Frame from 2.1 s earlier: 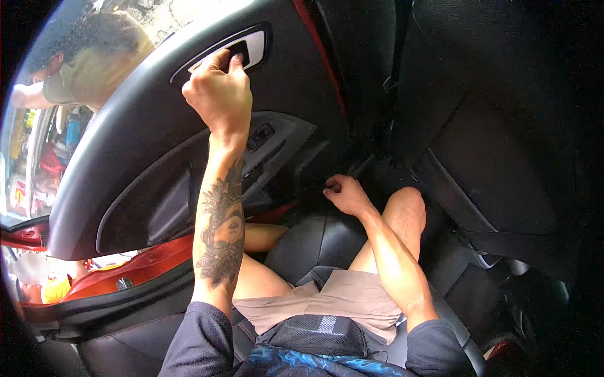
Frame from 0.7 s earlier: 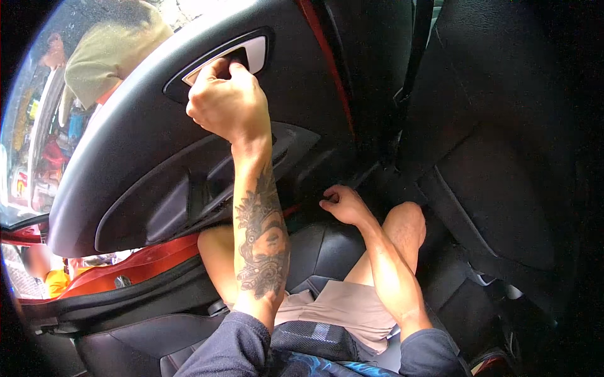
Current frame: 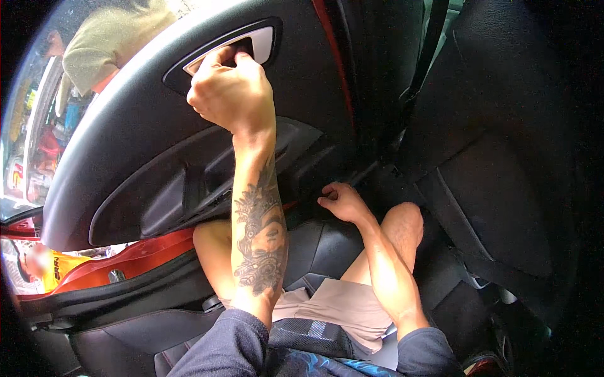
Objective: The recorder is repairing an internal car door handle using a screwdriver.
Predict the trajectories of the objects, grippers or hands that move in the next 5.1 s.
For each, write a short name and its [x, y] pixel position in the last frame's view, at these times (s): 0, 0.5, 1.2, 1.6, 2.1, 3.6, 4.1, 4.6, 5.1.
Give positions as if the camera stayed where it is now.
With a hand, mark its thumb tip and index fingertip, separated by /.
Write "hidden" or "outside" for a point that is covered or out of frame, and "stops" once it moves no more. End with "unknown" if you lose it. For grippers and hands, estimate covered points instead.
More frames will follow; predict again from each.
red car door with black inner panel: [170, 127] [170, 130] [165, 129] [162, 129] [170, 125] [176, 118] [168, 120] [174, 115] [176, 117]
left hand: [240, 50]/[235, 48] [235, 48]/[229, 53] [233, 50]/[227, 54] [237, 54]/[209, 54] [226, 54]/[187, 20] [228, 45]/outside [227, 51]/[206, 10] [227, 52]/[205, 11] [226, 44]/[199, 15]

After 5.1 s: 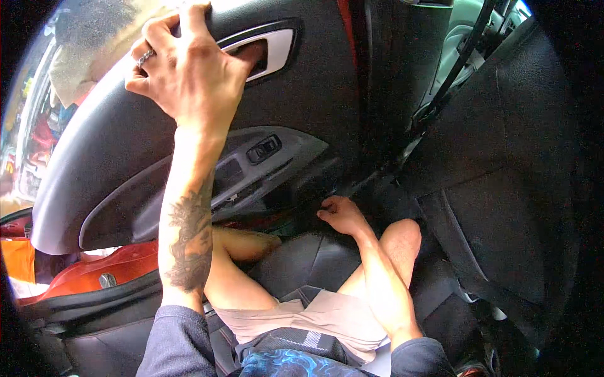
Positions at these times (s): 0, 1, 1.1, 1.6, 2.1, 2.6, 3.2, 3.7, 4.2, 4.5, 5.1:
red car door with black inner panel: [170, 127] [163, 133] [168, 132] [148, 147] [159, 144] [157, 139] [156, 140] [142, 154] [133, 155] [131, 152] [137, 152]
left hand: [231, 44]/[201, 7] [208, 213]/[189, 197] [225, 219]/[203, 198] [241, 218]/[217, 193] [243, 215]/[218, 192] [237, 216]/[212, 194] [234, 218]/[210, 195] [167, 233]/[143, 232] [168, 216]/[144, 225] stops
right hand: [319, 212]/[324, 206] [329, 203]/[332, 195] [322, 185]/[324, 168] [278, 109]/[282, 45] [277, 120]/[281, 53] [240, 132]/[269, 66] [250, 102]/[270, 61] [298, 67]/[281, 48] [327, 102]/[318, 71] [323, 98]/[297, 40] [323, 81]/[300, 40]

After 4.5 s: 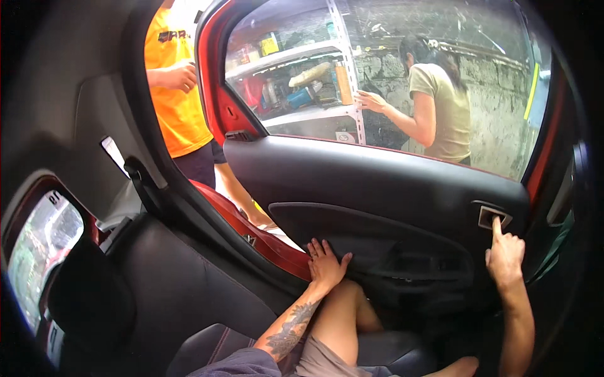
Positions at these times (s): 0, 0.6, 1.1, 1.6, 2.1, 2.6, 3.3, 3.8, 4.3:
red car door with black inner panel: [382, 198] [389, 203] [387, 206] [386, 204] [389, 196] [390, 201] [391, 209] [396, 209] [383, 200]
left hand: [350, 255]/[322, 241] [348, 256]/[323, 241] [346, 256]/[324, 240] [345, 253]/[325, 235] [329, 260]/[319, 233] [250, 228]/[246, 220] [252, 232]/[249, 219] [258, 228]/[255, 217] [255, 233]/[251, 225]
right hand: [494, 254]/[502, 218] [499, 245]/[503, 220] [451, 262]/[466, 229] [371, 272]/[378, 263] [383, 276]/[400, 270] [382, 275]/[399, 270] [382, 276]/[396, 271] [380, 277]/[395, 268] [384, 276]/[401, 266]

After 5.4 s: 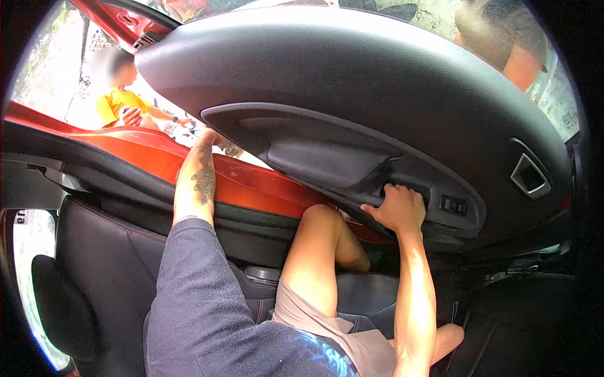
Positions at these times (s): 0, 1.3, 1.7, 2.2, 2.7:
long black plastic trim strip: hidden [149, 83] [140, 95] [123, 86] [160, 162]
left hand: [217, 146]/[214, 141] [164, 94]/[147, 109] [161, 92]/[162, 97] [139, 89]/[141, 97] [248, 210]/[231, 186]

